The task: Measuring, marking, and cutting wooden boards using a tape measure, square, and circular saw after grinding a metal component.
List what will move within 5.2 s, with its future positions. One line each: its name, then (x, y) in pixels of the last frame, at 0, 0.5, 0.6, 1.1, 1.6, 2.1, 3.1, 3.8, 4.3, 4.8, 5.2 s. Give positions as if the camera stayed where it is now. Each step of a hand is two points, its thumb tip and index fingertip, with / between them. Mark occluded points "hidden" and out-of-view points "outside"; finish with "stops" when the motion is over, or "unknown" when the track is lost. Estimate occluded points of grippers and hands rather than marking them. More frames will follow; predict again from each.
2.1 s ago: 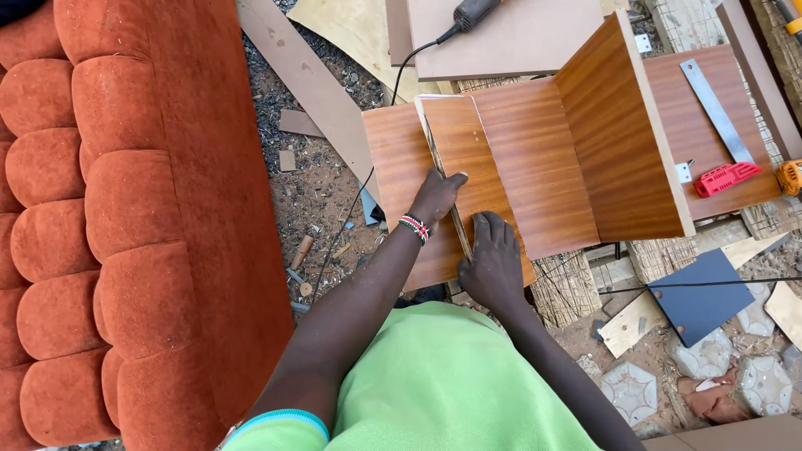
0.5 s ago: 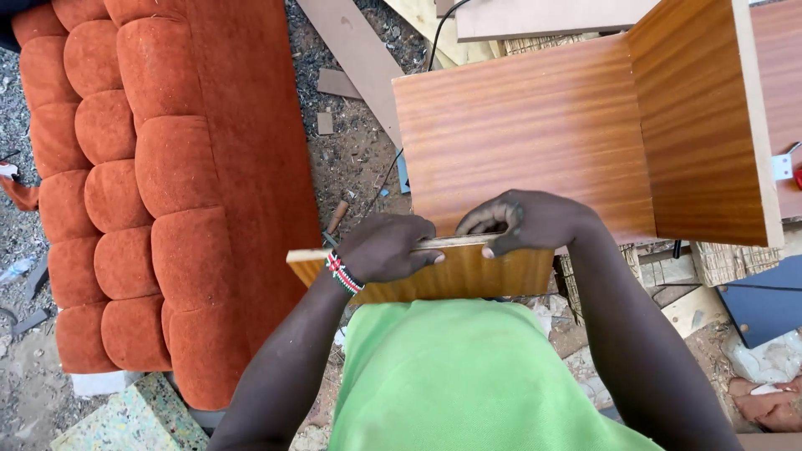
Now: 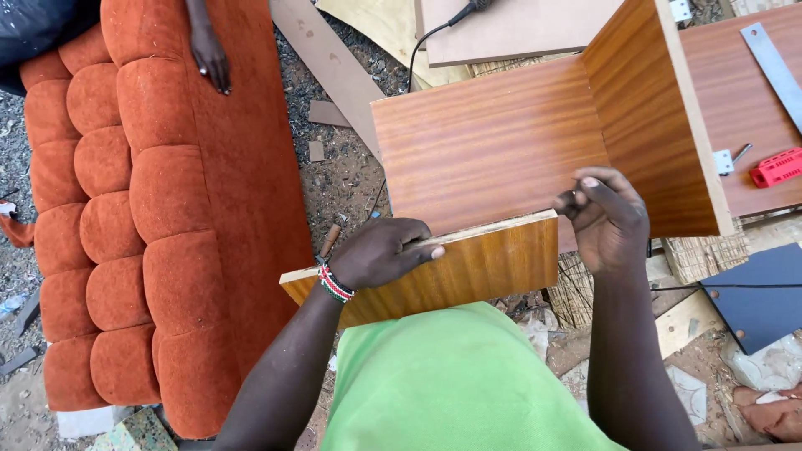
small wood-grain board: (432, 266) (506, 177) (521, 165) (498, 189) (523, 198) (580, 176) (606, 172) (506, 182) (487, 169) (472, 173) (472, 167)
left hand: (437, 248)/(427, 253) (461, 169)/(450, 186) (463, 151)/(469, 170) (450, 143)/(450, 128) (480, 168)/(482, 166) (516, 142)/(507, 135) (537, 151)/(536, 131) (458, 220)/(458, 195) (446, 214)/(441, 188) (424, 203)/(428, 184) (450, 217)/(465, 187)
right hand: (588, 183)/(580, 171) (596, 282)/(597, 258) (572, 277)/(558, 246) (552, 256)/(538, 253) (584, 231)/(560, 223) (655, 200)/(644, 231) (675, 201)/(664, 214) (549, 230)/(536, 201) (529, 217)/(527, 189) (505, 238)/(518, 217) (497, 261)/(531, 234)

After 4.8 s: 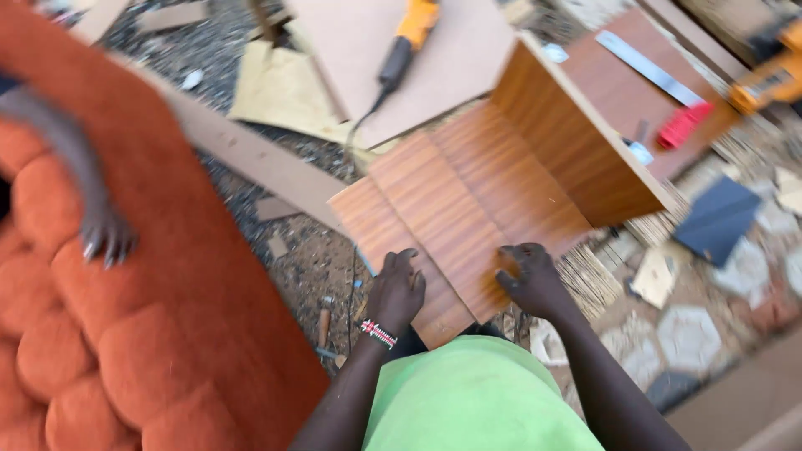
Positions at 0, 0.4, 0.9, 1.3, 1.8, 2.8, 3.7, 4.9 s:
small wood-grain board: (445, 225) (440, 220) (442, 227) (442, 209) stops
yellow C-clamp: (630, 140) (630, 140) (630, 140) (596, 128) (629, 149) hidden (533, 332) (514, 305)
left hand: (419, 274)/(414, 254) (445, 275)/(446, 243) (450, 274)/(447, 244) (418, 366)/(409, 351) (433, 401)/(422, 387) (480, 370)/(480, 351) (534, 321)/(545, 280) (498, 277)/(510, 245)
right hand: (501, 274)/(503, 250) (503, 297)/(521, 260) (664, 202)/(654, 212) (595, 138)/(613, 123) (631, 165)/(647, 176) unknown

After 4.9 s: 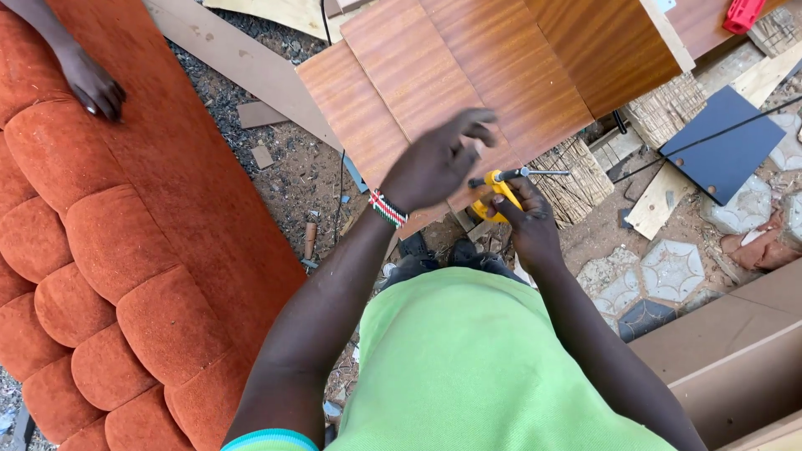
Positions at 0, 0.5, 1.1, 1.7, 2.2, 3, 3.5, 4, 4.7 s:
small wood-grain board: (420, 85) (429, 100) (426, 100) (426, 100) (425, 100) (423, 100) (424, 102) (407, 90) (407, 90)
yellow C-clamp: (497, 194) (494, 186) (489, 182) (493, 184) (495, 184) (494, 184) (494, 183) (487, 183) (496, 176)
left hand: (481, 153)/(499, 115) (467, 167)/(451, 118) (467, 165)/(444, 114) (466, 164)/(443, 115) unknown
right hand: (497, 198)/(493, 181) (485, 197)/(484, 174) (485, 195)/(485, 170) (488, 196)/(490, 170) (492, 197)/(492, 172) (492, 197)/(493, 174) (490, 198)/(490, 175) (478, 193)/(477, 175) (499, 184)/(494, 175)

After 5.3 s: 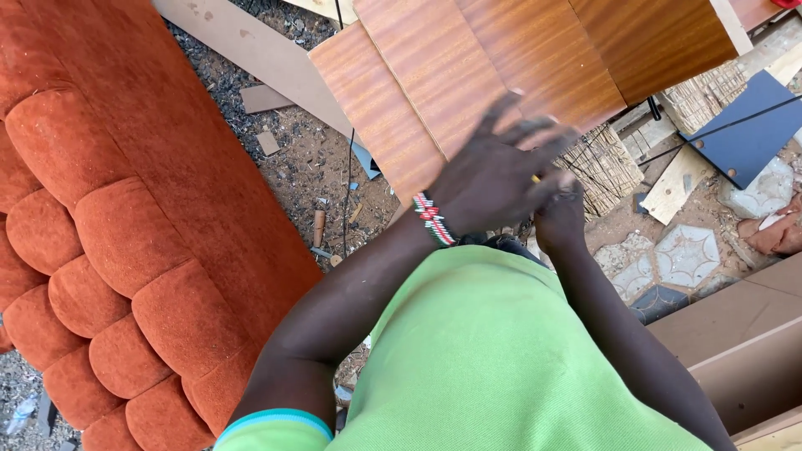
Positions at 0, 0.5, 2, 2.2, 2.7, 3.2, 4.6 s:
yellow C-clamp: (536, 179) hidden (516, 168) (516, 173) (519, 176) (529, 185) (523, 185)
left hand: (569, 176)/(575, 136) (596, 198)/(598, 136) (486, 89)/(522, 134) (543, 76)/(544, 124) (596, 116)/(558, 118) (538, 144)/(537, 136) (560, 142)/(568, 142)
right hand: (511, 184)/(504, 169) (524, 185)/(511, 182) (510, 189)/(514, 158) (508, 189)/(510, 164) (508, 189)/(508, 160) (506, 193)/(500, 187) (572, 209)/(547, 174)

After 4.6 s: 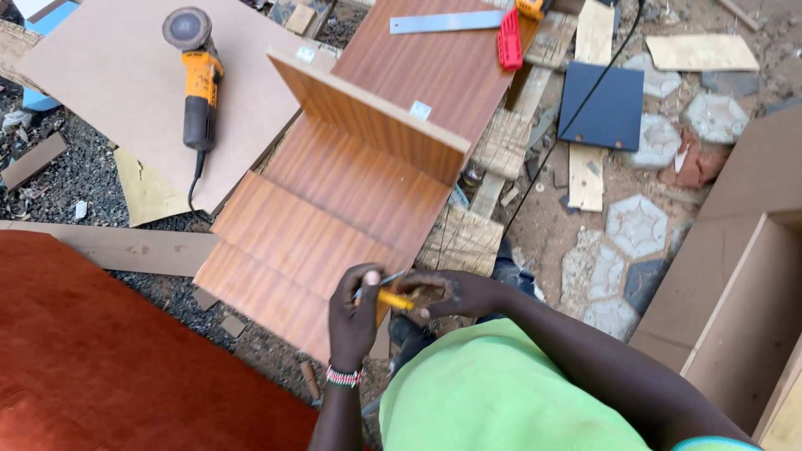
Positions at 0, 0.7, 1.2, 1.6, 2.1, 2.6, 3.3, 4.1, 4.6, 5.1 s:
yellow C-clamp: (392, 297) (398, 294) (399, 297) (405, 311) (383, 301) stops
yellow circular saw: (531, 8) hidden hidden hidden (566, 396) outside outside (346, 429) (401, 403) (404, 401)
left hand: (369, 274)/(382, 266) (341, 241)/(353, 246) (338, 239)/(349, 241) (371, 263)/(367, 253) (351, 348)/(282, 356) outside (315, 408)/(291, 383) (335, 405)/(316, 323) (331, 400)/(320, 315) (324, 396)/(321, 312)

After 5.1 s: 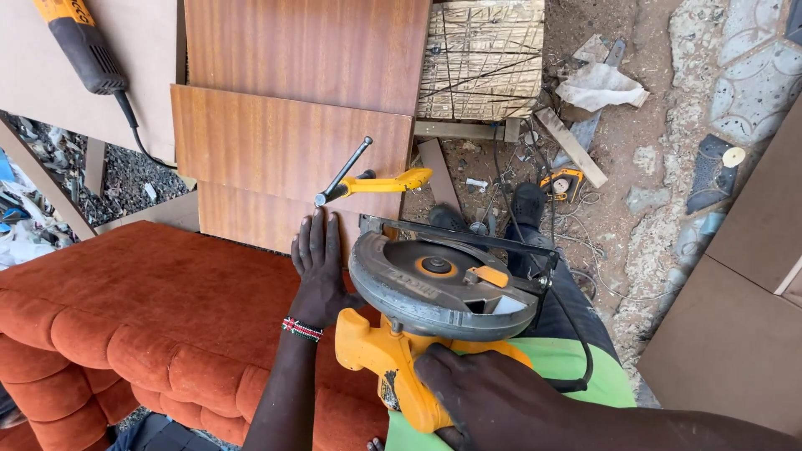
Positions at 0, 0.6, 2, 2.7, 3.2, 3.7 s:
yellow circular saw: (432, 307) (423, 308) (402, 300) (382, 294) (367, 287) (348, 283)
left hand: (377, 296)/(331, 216) (231, 186)/(193, 184) (228, 163)/(213, 200) (228, 160)/(200, 204) stops
right hand: (438, 431)/(419, 375) (424, 428)/(409, 372) (399, 421)/(383, 363) (375, 408)/(368, 363) (356, 394)/(348, 349) (348, 380)/(341, 344)

